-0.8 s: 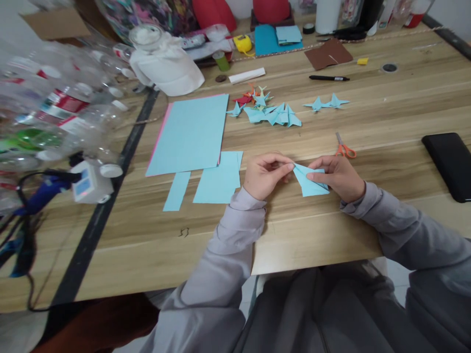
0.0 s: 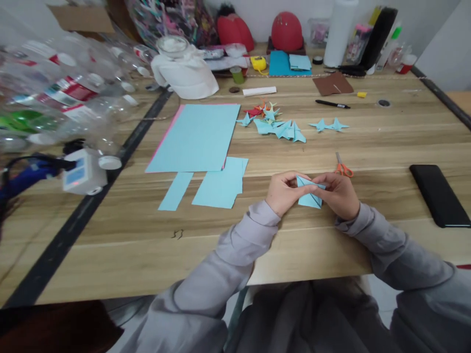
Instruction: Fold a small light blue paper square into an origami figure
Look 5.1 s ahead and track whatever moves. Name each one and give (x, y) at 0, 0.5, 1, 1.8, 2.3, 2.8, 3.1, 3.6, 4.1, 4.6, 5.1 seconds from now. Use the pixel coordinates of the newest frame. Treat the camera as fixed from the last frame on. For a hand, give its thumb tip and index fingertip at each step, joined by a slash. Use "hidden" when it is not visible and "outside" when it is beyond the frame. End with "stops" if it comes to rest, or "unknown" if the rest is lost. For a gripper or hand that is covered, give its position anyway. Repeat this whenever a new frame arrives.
folded light blue origami paper: (310, 194) (304, 188) (303, 186) (306, 184) (304, 182) (311, 183) (307, 184) (305, 188) (304, 190) (303, 178) (308, 168)
left hand: (320, 189)/(310, 183) (311, 169)/(297, 185) (290, 153)/(300, 165) (295, 155)/(303, 169) (301, 158)/(303, 165) (309, 160)/(313, 168) (307, 158)/(310, 168) (317, 172)/(304, 179) (302, 158)/(294, 181) (303, 162)/(297, 170) (313, 168)/(308, 173)
right hand: (305, 194)/(310, 188) (302, 179)/(307, 181) (302, 181)/(309, 184) (307, 178)/(311, 183) (299, 178)/(304, 184) (304, 177)/(305, 184) (302, 179)/(304, 185) (300, 181)/(301, 185) (298, 183)/(304, 189) (298, 183)/(302, 185) (311, 166)/(314, 171)

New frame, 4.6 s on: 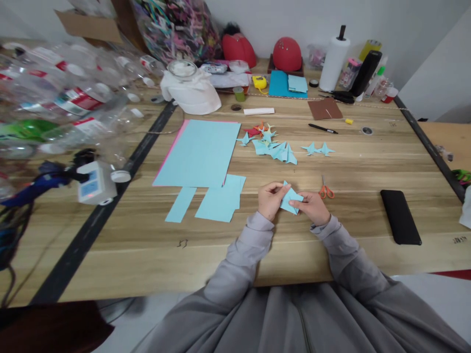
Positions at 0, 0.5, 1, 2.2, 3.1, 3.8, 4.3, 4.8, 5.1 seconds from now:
folded light blue origami paper: (291, 199) (296, 191) (293, 191) (294, 194) (294, 195) (296, 198) (293, 194) stops
left hand: (293, 186)/(287, 191) (300, 192)/(297, 194) (297, 187)/(295, 197) (294, 186)/(292, 193) (299, 194)/(294, 193) (297, 192)/(291, 200) (298, 192)/(293, 197) stops
right hand: (287, 204)/(291, 204) (299, 190)/(302, 192) (301, 188)/(299, 194) (293, 195)/(296, 198) (300, 189)/(298, 197) (297, 191)/(300, 197) (291, 201)/(293, 200) (290, 200)/(289, 206) (288, 202)/(289, 209)

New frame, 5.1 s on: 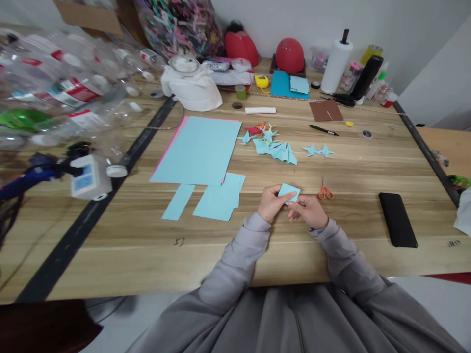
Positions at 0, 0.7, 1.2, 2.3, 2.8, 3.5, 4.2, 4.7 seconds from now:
folded light blue origami paper: (290, 192) (293, 189) (297, 201) (299, 211) (298, 212) (299, 216) (297, 206) (293, 197)
left hand: (298, 193)/(291, 196) (292, 193)/(290, 177) (298, 193)/(299, 191) (303, 199)/(299, 206) (304, 203)/(300, 206) (306, 207)/(299, 212) (301, 201)/(300, 197) (297, 196)/(293, 186)
right hand: (288, 203)/(288, 209) (299, 191)/(299, 197) (303, 188)/(302, 188) (299, 192)/(301, 196) (304, 188)/(300, 197) (302, 189)/(300, 197) (303, 191)/(306, 194) (296, 196)/(297, 200)

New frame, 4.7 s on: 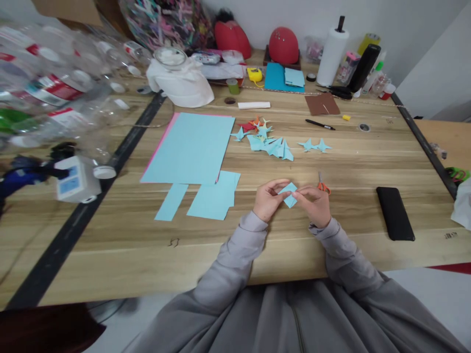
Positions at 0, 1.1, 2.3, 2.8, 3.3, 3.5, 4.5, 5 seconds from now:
folded light blue origami paper: (289, 194) (291, 190) (300, 200) (297, 189) (297, 189) (298, 190) (293, 183) (296, 189)
left hand: (294, 193)/(289, 182) (299, 200)/(293, 186) (303, 201)/(302, 188) (301, 198)/(295, 180) (302, 200)/(296, 180) (302, 202)/(297, 180) (289, 189)/(291, 190) (297, 202)/(296, 180)
right hand: (292, 193)/(293, 197) (296, 188)/(298, 194) (292, 191)/(298, 200) (293, 191)/(295, 197) (302, 183)/(303, 199) (303, 183)/(303, 198) (296, 189)/(293, 183) (302, 189)/(299, 185)

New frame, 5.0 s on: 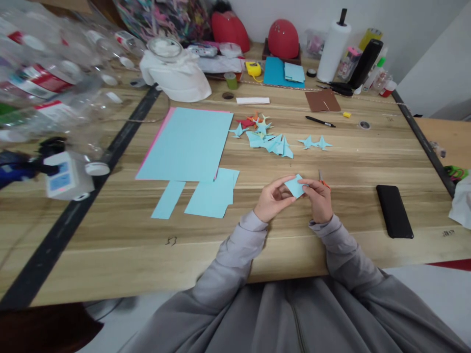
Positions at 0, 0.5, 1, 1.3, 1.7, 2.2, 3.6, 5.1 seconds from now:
left hand: (297, 200)/(296, 178) (296, 198)/(295, 180) (294, 188)/(293, 184) (296, 193)/(295, 185) (293, 191)/(293, 184) (291, 190)/(292, 180) (291, 184)/(291, 184) (293, 186)/(292, 186)
right hand: (302, 186)/(299, 183) (300, 187)/(297, 184) (295, 190)/(296, 175) (295, 190)/(301, 177) (295, 191)/(298, 186) (294, 192)/(298, 184) (296, 188)/(298, 185) (293, 190)/(298, 189)

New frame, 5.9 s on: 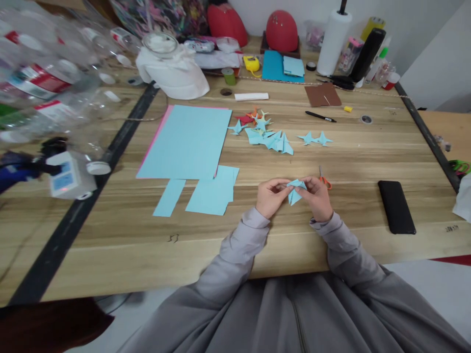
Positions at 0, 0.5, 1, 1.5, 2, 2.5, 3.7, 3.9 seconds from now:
folded light blue origami paper: (296, 191) (297, 192) (294, 197) (292, 199) (288, 202) (290, 187) (288, 192) (287, 189)
left hand: (297, 187)/(292, 185) (296, 188)/(294, 182) (297, 189)/(296, 185) (297, 187)/(297, 188) (289, 181)/(292, 185) (291, 182)/(289, 180) (290, 180)/(289, 186) (288, 177)/(287, 184)
right hand: (293, 188)/(299, 185) (292, 189)/(298, 184) (288, 195)/(294, 190) (286, 196)/(292, 193) (284, 199)/(291, 195) (299, 182)/(296, 186) (295, 185)/(293, 191) (294, 186)/(291, 192)

